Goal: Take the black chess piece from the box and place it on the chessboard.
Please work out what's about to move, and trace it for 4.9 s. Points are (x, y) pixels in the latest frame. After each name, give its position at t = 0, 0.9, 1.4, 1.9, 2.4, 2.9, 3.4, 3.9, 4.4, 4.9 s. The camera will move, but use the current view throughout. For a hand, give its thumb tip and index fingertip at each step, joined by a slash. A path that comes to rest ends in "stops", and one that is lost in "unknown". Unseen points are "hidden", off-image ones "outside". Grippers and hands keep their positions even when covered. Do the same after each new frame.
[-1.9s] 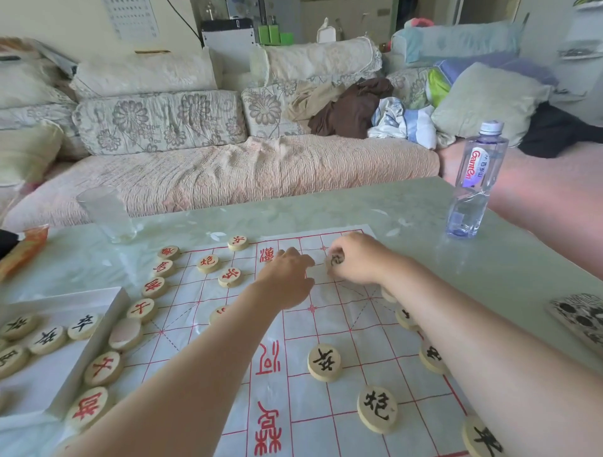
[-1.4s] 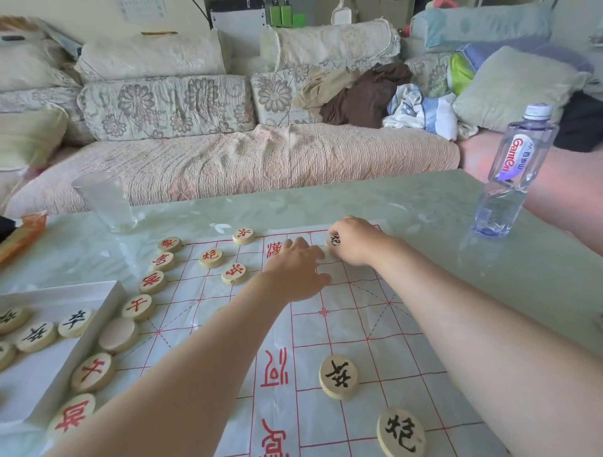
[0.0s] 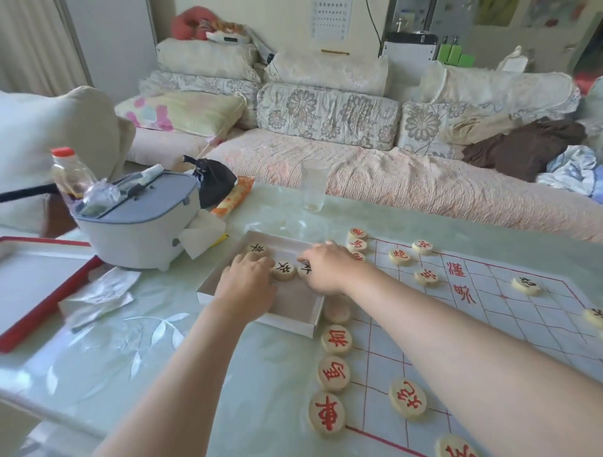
black soldier chess piece: (305, 269) (392, 269) (545, 332) (532, 331) (530, 338) stops
black soldier chess piece: (284, 270) (347, 272) (482, 332) (499, 355) (505, 364) (558, 385) outside outside stops
left hand: (273, 277)/(273, 257) (358, 280)/(353, 252) (505, 346)/(494, 315) (529, 370)/(514, 334) (522, 356)/(522, 346) (563, 372)/(546, 361) outside/(563, 432) (521, 409)/(515, 380) (295, 293)/(295, 285) (238, 288)/(242, 286)
right hand: (308, 275)/(296, 257) (383, 277)/(380, 258) (537, 341)/(532, 321) (532, 335)/(525, 312) (542, 341)/(527, 315) (581, 415)/(568, 376) outside (569, 445)/(536, 410) (333, 310)/(316, 297) (271, 288)/(243, 270)

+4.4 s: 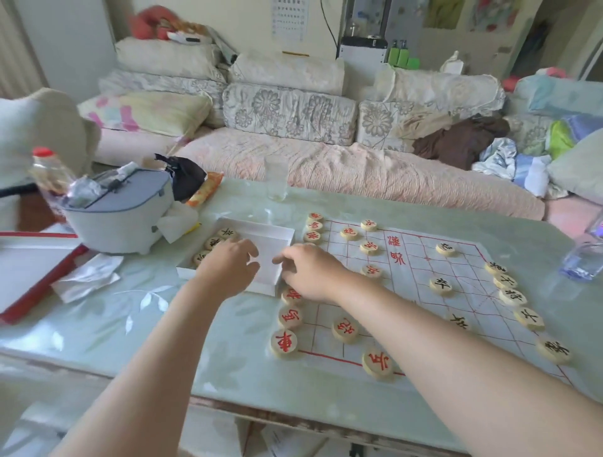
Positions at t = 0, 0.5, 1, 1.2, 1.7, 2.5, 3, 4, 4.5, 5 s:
black horse chess piece: (226, 254) (226, 254) (246, 257) (255, 254) (345, 249) (476, 295) (475, 301) (475, 301) (496, 258) (487, 249)
black soldier chess piece: (224, 270) (224, 270) (234, 266) (237, 265) (318, 243) (444, 279) (448, 259) (429, 256) stops
left hand: (257, 260)/(256, 254) (210, 260)/(214, 260) (229, 267)/(219, 265) (234, 265)/(233, 268) (314, 240)/(323, 232) (448, 273)/(447, 276) (452, 252)/(446, 257) (437, 256)/(430, 239) (457, 253)/(452, 239) (455, 245)/(445, 241)
right hand: (286, 268)/(273, 261) (238, 260)/(214, 248) (240, 262)/(235, 250) (250, 259)/(246, 240) (338, 259)/(334, 237) (475, 300)/(467, 285) (447, 267)/(445, 255) (464, 281)/(458, 271) (492, 263)/(488, 251) (484, 250)/(488, 251)

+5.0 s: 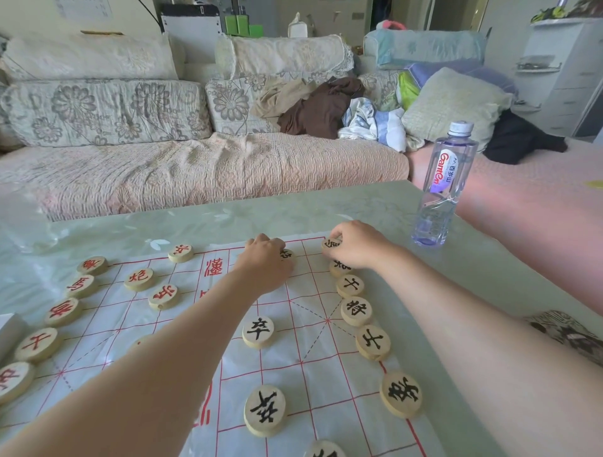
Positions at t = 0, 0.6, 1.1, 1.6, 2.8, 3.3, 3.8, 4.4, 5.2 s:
black horse chess piece: outside outside outside outside outside (138, 324) (243, 316) (299, 289) (405, 360)
black chariot chess piece: outside outside outside outside outside (193, 312) (308, 318) (307, 346) (307, 346)
left hand: (291, 253)/(285, 248) (263, 254)/(256, 234) (12, 315)/(9, 287) outside outside (102, 344)/(109, 333) (241, 340)/(239, 305) (309, 307)/(304, 282) (363, 368)/(384, 351)
right hand: (326, 249)/(337, 244) (279, 247)/(277, 235) (31, 314)/(31, 305) outside outside (160, 333)/(179, 300) (295, 331)/(298, 306) (313, 311)/(293, 267) (409, 400)/(404, 360)

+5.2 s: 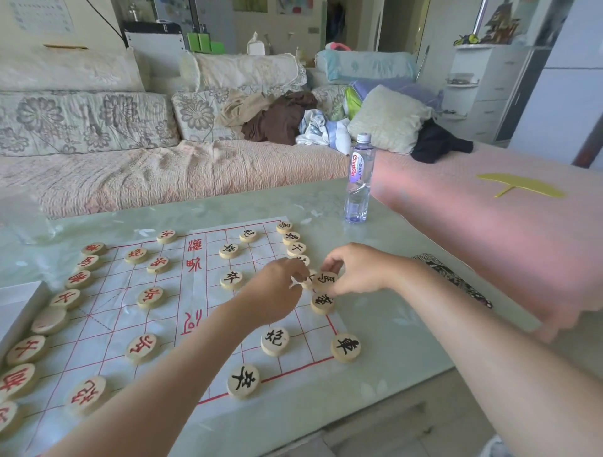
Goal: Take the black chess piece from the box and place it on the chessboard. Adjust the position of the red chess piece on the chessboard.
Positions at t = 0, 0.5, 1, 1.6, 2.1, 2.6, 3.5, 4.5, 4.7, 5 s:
black horse chess piece: (325, 281) (332, 314) (330, 321) stops
black chariot chess piece: (266, 284) (266, 284) (265, 283) (264, 282) (275, 211) (277, 218) stops
black soldier chess piece: outside outside outside outside outside outside outside outside outside (72, 252)
left hand: (297, 282)/(310, 273) (294, 310)/(332, 299) (288, 298)/(310, 280) (232, 265)/(243, 252) (244, 232)/(250, 224) (242, 240)/(252, 233) outside outside outside (67, 247)/(63, 255)
right hand: (321, 294)/(321, 276) (325, 330)/(338, 313) (310, 292)/(328, 289) (259, 286)/(256, 278) (265, 216)/(273, 203) (271, 222)/(280, 215) (11, 271)/(5, 267) outside outside (55, 267)/(65, 249)

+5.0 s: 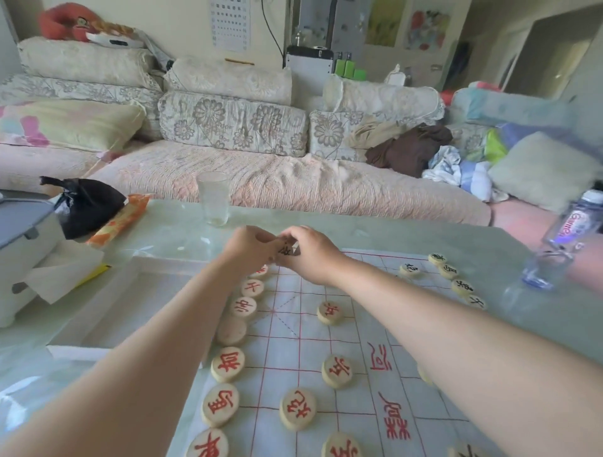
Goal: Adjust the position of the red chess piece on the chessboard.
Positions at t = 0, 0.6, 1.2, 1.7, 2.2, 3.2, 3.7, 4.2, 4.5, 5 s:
black soldier chess piece: (289, 248) (395, 248) (386, 252) stops
left hand: (284, 242)/(283, 249) (360, 272)/(362, 263) (366, 272)/(367, 262) (341, 297)/(341, 289) (316, 382)/(320, 356) (345, 380)/(336, 351) (341, 391)/(336, 360) outside/(345, 452) outside/(357, 434) outside/(340, 443)
right hand: (272, 258)/(277, 242) (390, 253)/(394, 248) (384, 253)/(383, 242) (349, 305)/(340, 291) (333, 385)/(349, 351) (342, 380)/(331, 360) (346, 393)/(344, 359) outside/(351, 433) outside/(329, 443) outside/(350, 433)

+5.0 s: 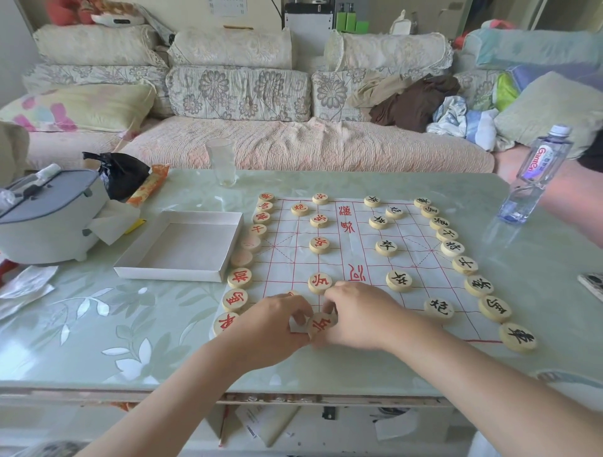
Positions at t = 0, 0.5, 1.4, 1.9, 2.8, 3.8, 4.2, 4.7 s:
left hand: (309, 334)/(313, 316) (317, 338)/(317, 312) (309, 252)/(311, 239) (310, 245)/(312, 226) (318, 249)/(313, 230) (318, 223)/(313, 215) stops
right hand: (309, 341)/(322, 313) (314, 345)/(314, 313) (325, 247)/(332, 241) (314, 247)/(313, 235) (321, 242)/(319, 218) (311, 225)/(316, 212) (315, 222)/(316, 207) (316, 225)/(316, 206)

